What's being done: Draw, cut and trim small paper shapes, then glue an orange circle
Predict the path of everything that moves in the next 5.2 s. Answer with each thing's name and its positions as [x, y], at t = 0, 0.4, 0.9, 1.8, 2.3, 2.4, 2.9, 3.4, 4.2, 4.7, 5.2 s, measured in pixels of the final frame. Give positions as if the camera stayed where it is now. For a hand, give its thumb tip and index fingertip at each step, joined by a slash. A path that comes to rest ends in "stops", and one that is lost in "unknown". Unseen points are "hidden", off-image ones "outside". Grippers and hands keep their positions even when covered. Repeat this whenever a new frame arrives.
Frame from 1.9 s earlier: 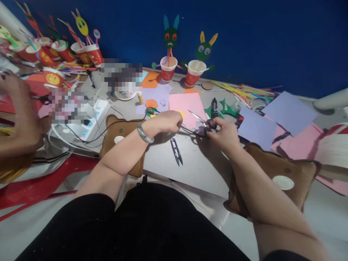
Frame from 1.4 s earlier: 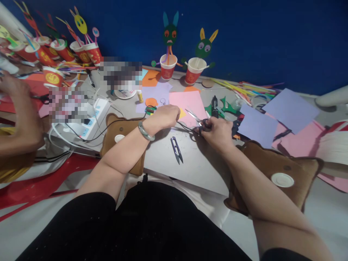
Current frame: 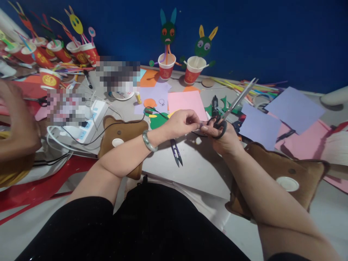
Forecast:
black-handled scissors: [231, 111] [231, 113] [239, 111] [216, 119] [202, 124] [203, 124] [207, 121] stops
small purple paper circle: [201, 127] [203, 126] [202, 126] [195, 103] [193, 101] [196, 105] [203, 110] stops
left hand: [196, 124]/[194, 123] [199, 123]/[195, 122] [197, 122]/[196, 126] [195, 102]/[186, 109] [199, 95]/[186, 108] [202, 100]/[189, 112] [208, 109]/[194, 118] stops
right hand: [195, 126]/[210, 130] [195, 127]/[211, 129] [198, 123]/[213, 129] [198, 133]/[204, 135] [187, 138]/[194, 139] [189, 137]/[195, 138] [194, 133]/[197, 137] [194, 133]/[197, 137] [194, 133]/[198, 137] stops

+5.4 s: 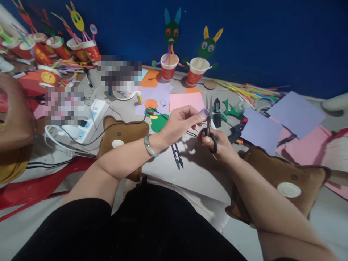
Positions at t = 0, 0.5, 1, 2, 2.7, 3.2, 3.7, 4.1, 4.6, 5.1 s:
small purple paper circle: [204, 114] [204, 113] [203, 113] [201, 113] [199, 113] [199, 113] [198, 112] stops
left hand: [212, 111]/[195, 120] [211, 110]/[195, 120] [210, 109]/[194, 119] [210, 108]/[193, 118] [208, 109]/[190, 116] [207, 108]/[190, 115] [206, 107]/[189, 113] [206, 105]/[189, 112] [209, 112]/[191, 114] [208, 111]/[190, 114]
right hand: [198, 136]/[202, 141] [196, 137]/[202, 141] [195, 137]/[202, 142] [192, 137]/[200, 142] stops

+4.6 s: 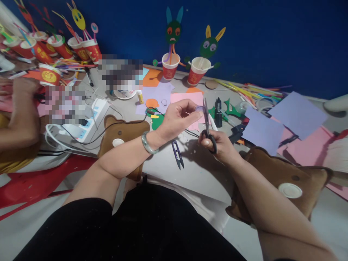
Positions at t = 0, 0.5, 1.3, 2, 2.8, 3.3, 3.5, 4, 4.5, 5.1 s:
left hand: [212, 112]/[193, 114] [210, 111]/[192, 114] [209, 108]/[191, 113] [206, 106]/[190, 111] [211, 112]/[192, 115] [205, 116]/[195, 119] [205, 115]/[194, 119] [205, 116]/[195, 119] [203, 116]/[195, 119] [210, 115]/[194, 119]

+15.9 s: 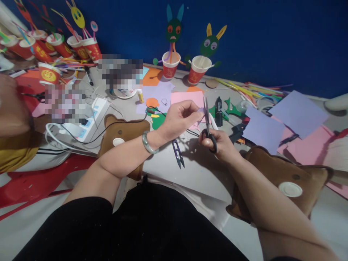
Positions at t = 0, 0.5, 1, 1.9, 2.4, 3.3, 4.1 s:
black-handled scissors: [208, 125] [207, 125] [208, 125] [208, 124] [242, 129] [238, 123] [231, 119]
small purple paper circle: [202, 111] [201, 110] [201, 110] [201, 109] [207, 119] [193, 115] hidden
left hand: [214, 110]/[193, 116] [213, 109]/[193, 116] [212, 107]/[191, 115] [212, 104]/[191, 113] [218, 118]/[198, 120] [192, 115]/[186, 115] [162, 130]/[164, 131]
right hand: [194, 138]/[202, 142] [193, 138]/[202, 142] [195, 140]/[203, 143] [196, 141]/[204, 143] [215, 149]/[213, 144] [208, 127]/[215, 132] [205, 122]/[213, 127]

